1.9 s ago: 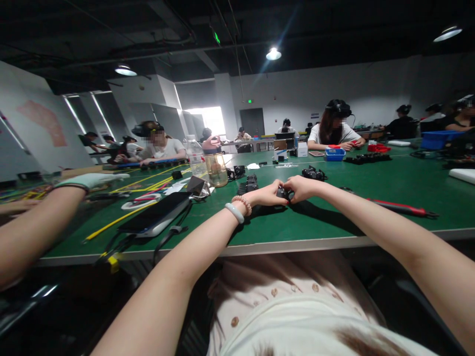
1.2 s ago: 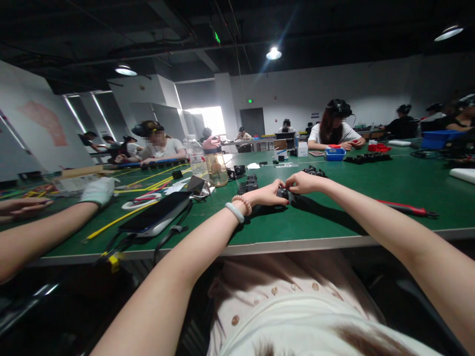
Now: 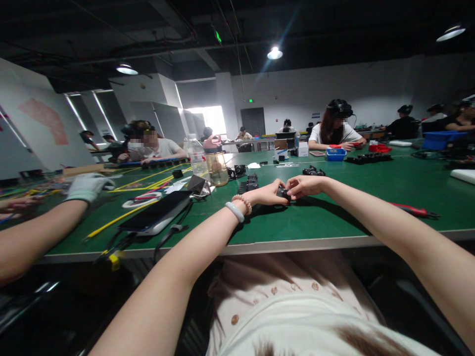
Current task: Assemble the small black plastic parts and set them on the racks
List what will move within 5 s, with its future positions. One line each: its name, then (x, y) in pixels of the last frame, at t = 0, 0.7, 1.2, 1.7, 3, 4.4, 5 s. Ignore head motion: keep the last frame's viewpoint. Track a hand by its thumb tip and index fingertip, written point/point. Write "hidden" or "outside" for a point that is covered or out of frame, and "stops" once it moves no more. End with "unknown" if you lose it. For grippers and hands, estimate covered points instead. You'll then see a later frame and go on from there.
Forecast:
right hand: (291, 195)/(288, 190) (291, 196)/(289, 190) (290, 195)/(289, 190) (289, 193)/(288, 192) (288, 189)/(288, 192) (289, 185)/(290, 193) (292, 196)/(286, 195)

